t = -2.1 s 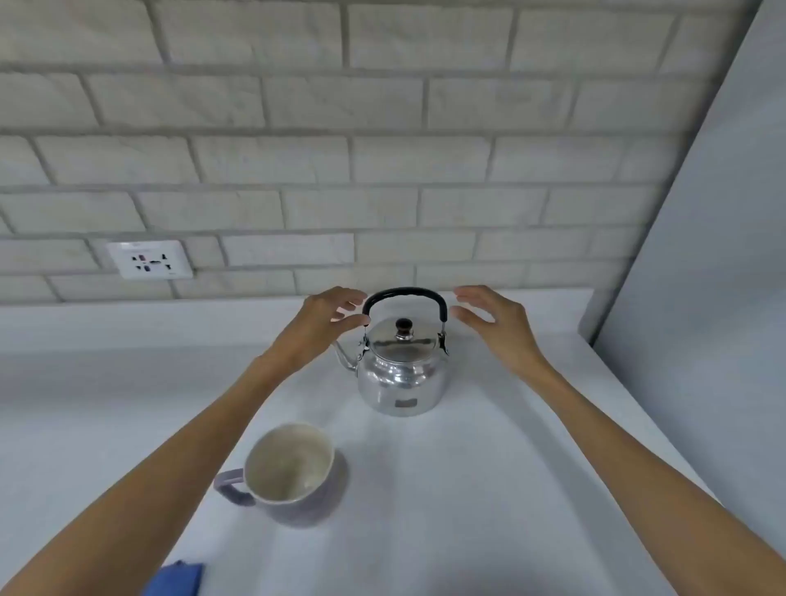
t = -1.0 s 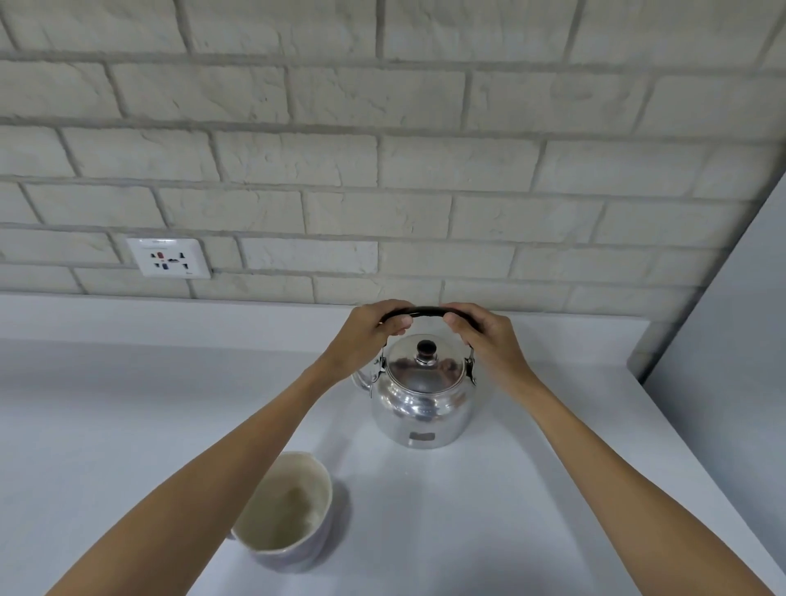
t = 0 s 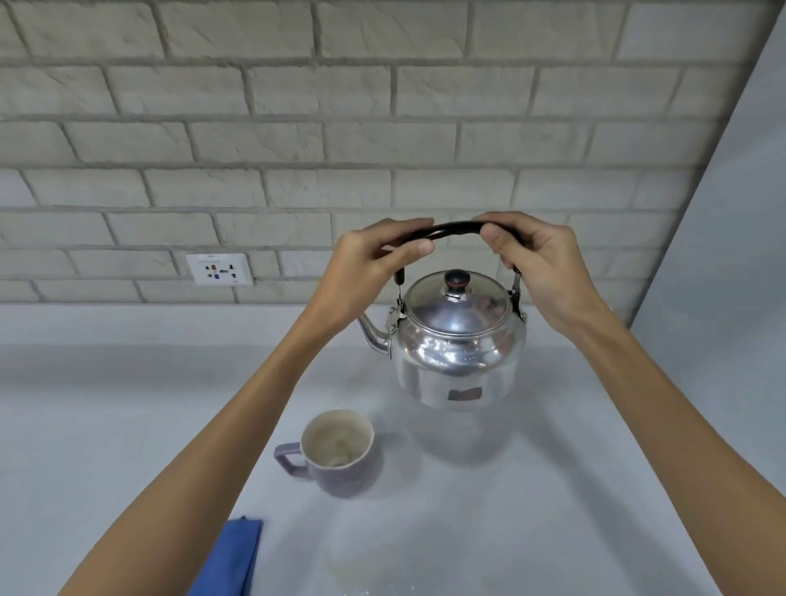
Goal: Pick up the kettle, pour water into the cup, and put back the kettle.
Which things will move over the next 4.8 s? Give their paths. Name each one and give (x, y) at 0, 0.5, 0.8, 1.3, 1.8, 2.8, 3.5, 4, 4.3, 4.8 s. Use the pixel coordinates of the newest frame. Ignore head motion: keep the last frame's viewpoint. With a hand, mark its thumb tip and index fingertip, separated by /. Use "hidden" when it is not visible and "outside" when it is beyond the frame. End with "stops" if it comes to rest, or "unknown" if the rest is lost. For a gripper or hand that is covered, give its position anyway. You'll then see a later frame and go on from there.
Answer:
silver kettle with black handle: (458, 343) (455, 427) (453, 436) (461, 425) (466, 416) (478, 401) (484, 394) (486, 389) (481, 392) (449, 412)
left hand: (427, 246)/(431, 222) (330, 480)/(326, 395) (329, 496)/(327, 413) (330, 484)/(328, 417) stops
right hand: (484, 227)/(476, 216) (459, 325)/(447, 311) (440, 346)/(430, 335) (434, 339)/(423, 328) (439, 331)/(427, 322) (434, 319)/(427, 309) (433, 310)/(423, 299) (426, 309)/(415, 300) (417, 317)/(407, 307) (446, 309)/(435, 297)

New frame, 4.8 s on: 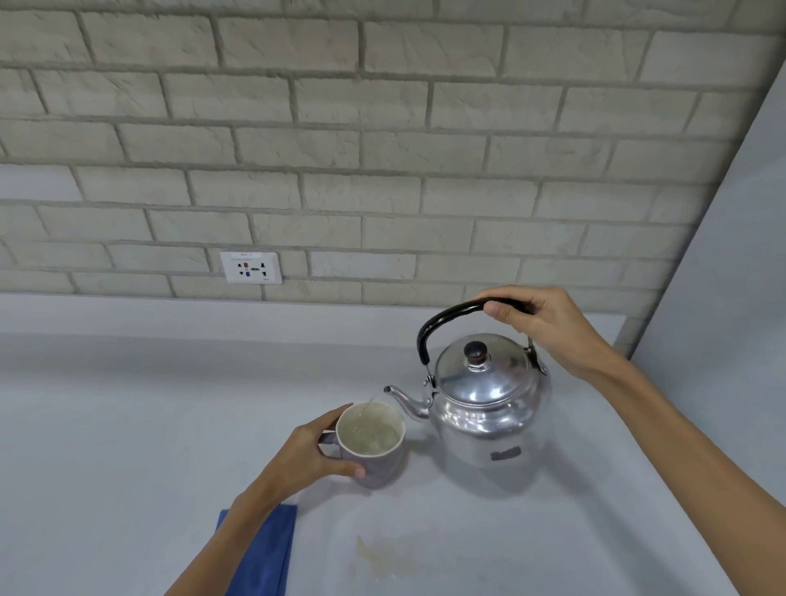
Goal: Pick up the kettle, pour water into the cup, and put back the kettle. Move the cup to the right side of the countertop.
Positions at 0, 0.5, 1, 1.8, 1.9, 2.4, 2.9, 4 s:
silver kettle with black handle: (486, 404) (486, 317) (469, 364) (448, 366) stops
folded blue cloth: (258, 565) (258, 565) (258, 565) (258, 565) (258, 565) (258, 565) (258, 565) outside
left hand: (368, 475)/(363, 405) (359, 298)/(355, 267) (470, 297)/(472, 274) (441, 310)/(448, 299) (441, 309)/(448, 299) (443, 311)/(444, 293) (436, 346)/(433, 308) outside
right hand: (487, 308)/(473, 298) (555, 211)/(539, 205) (502, 286)/(490, 282) (467, 305)/(459, 297) (467, 304)/(460, 296) (466, 306)/(461, 293) (486, 301)/(475, 284) (251, 521)/(283, 490)

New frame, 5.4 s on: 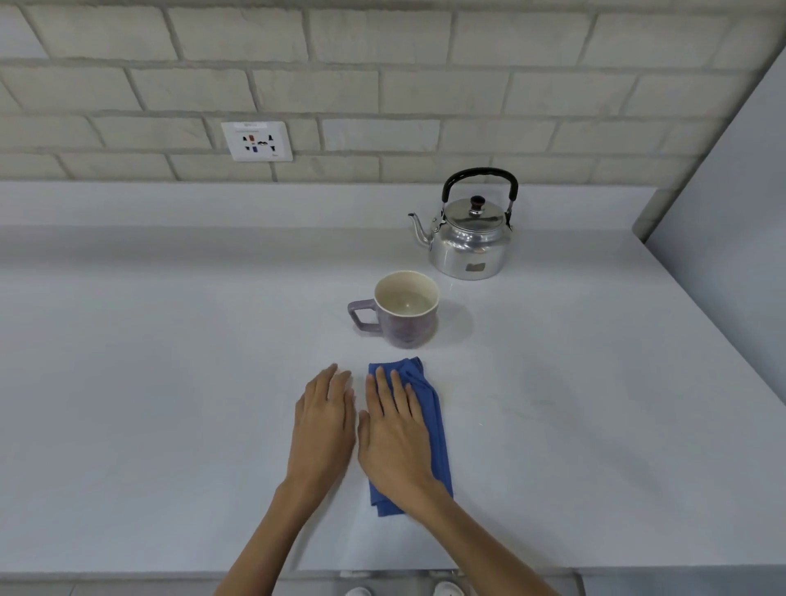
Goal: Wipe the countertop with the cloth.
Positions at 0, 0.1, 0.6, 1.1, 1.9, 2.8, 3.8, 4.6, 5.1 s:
folded blue cloth: (409, 435) (416, 449) (475, 423) (481, 468) (504, 457) (496, 471) (377, 459) (306, 434) (297, 432)
left hand: (347, 397)/(345, 375) (348, 397)/(346, 372) (361, 405)/(349, 371) (371, 415)/(347, 371) (371, 418)/(348, 372) (372, 417)/(348, 372) (359, 468)/(335, 476) (286, 482)/(272, 474) (323, 475)/(284, 425)
right hand: (364, 417)/(375, 383) (366, 438)/(375, 406) (437, 399)/(432, 361) (433, 447)/(423, 405) (463, 436)/(450, 395) (447, 459)/(434, 414) (335, 387)/(329, 366) (279, 372)/(280, 372) (281, 395)/(282, 364)

